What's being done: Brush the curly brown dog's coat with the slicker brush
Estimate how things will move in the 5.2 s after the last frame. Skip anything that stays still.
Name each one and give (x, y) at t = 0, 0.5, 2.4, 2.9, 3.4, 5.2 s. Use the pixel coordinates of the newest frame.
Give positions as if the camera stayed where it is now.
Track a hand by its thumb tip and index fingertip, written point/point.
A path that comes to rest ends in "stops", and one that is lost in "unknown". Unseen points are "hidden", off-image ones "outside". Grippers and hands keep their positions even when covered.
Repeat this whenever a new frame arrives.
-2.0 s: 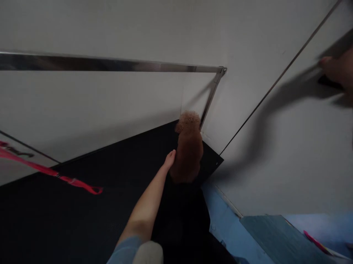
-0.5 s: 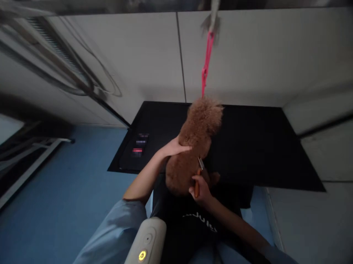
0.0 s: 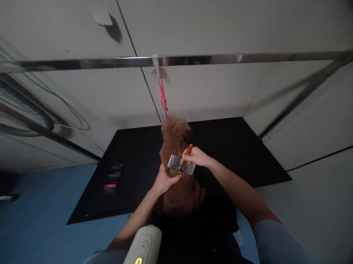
slicker brush with orange handle: (183, 161) (172, 164) (172, 190) (181, 174) (188, 156) (191, 144)
curly brown dog: (178, 165) (176, 159) hidden (177, 156) (173, 152) (172, 154)
left hand: (179, 174)/(170, 158) (178, 180)/(167, 169) unknown
right hand: (185, 145)/(188, 147) (171, 150)/(174, 150) (176, 176)/(177, 172) (182, 171)/(183, 167) (186, 165)/(184, 162) (192, 142)/(191, 143)

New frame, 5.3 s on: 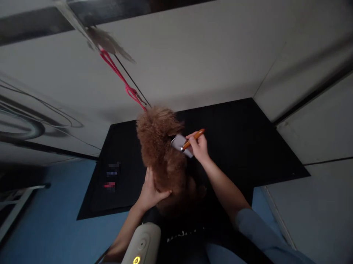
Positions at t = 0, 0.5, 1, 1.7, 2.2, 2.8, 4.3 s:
slicker brush with orange handle: (186, 144) (192, 156) (182, 155) (156, 151) (138, 157) (150, 165) (170, 194)
curly brown dog: (164, 158) (164, 155) (165, 155) (168, 162) (168, 162) (170, 161) (173, 152)
left hand: (170, 189)/(154, 165) (172, 188)/(156, 162) (174, 190)/(156, 165) (177, 192)/(161, 177) (181, 193)/(182, 181) (182, 192)/(181, 180) (187, 206)/(188, 194)
right hand: (186, 146)/(185, 145) (194, 153)/(193, 153) (184, 147)/(184, 146) (158, 149)/(161, 144) (138, 158)/(143, 154) (151, 158)/(157, 153) (172, 185)/(175, 180)

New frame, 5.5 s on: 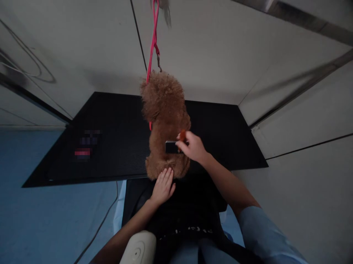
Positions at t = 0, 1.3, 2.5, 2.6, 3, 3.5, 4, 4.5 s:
slicker brush with orange handle: (175, 144) (168, 145) (173, 141) (166, 155) (176, 139) (171, 164) (164, 179) (175, 152)
curly brown dog: (167, 126) (169, 125) (177, 122) (177, 123) (179, 124) (184, 121) stops
left hand: (173, 182)/(174, 170) (155, 127)/(150, 132) (162, 129)/(159, 130) (162, 128)/(158, 129) (165, 131)/(159, 130) (168, 127)/(160, 134) (165, 125)/(161, 131) unknown
right hand: (172, 150)/(174, 146) (172, 142)/(173, 138) (172, 146)/(174, 143) (173, 146)/(176, 143) (169, 152)/(173, 145) (160, 184)/(161, 182) (160, 183)/(159, 183) (167, 172)/(164, 171)

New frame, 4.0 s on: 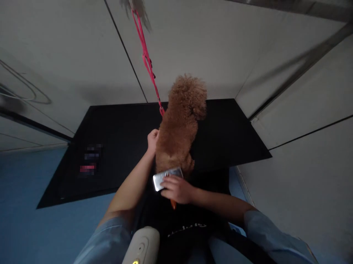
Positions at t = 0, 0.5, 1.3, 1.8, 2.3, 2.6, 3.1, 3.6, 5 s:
slicker brush with orange handle: (169, 183) (176, 155) (174, 188) (174, 171) (169, 182) (172, 169) (165, 196) (177, 172) (170, 195)
curly brown dog: (179, 126) (181, 125) (183, 124) (184, 119) (185, 126) (184, 125) (183, 125) (187, 118) (185, 125)
right hand: (165, 188)/(165, 188) (170, 176)/(167, 176) (165, 198)/(167, 197) (164, 188)/(164, 188) (159, 190)/(163, 190) (161, 183)/(163, 184) (160, 201)/(164, 201) (168, 189)/(169, 190) (166, 201)/(168, 199)

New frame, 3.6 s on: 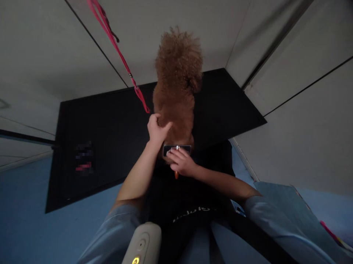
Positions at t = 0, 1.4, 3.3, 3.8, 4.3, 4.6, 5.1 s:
slicker brush with orange handle: (177, 155) (175, 177) (168, 185) (174, 135) (168, 188) (171, 194) (168, 173)
curly brown dog: (176, 97) (176, 106) hidden (172, 108) (172, 120) (171, 116) (171, 112)
left hand: (169, 124)/(161, 120) (158, 115)/(152, 122) unknown
right hand: (172, 172)/(173, 173) (172, 183)/(174, 181) (165, 186)/(168, 183) (165, 169)/(167, 170) (163, 187)/(166, 184) (165, 197)/(169, 195) (163, 200)/(167, 199)

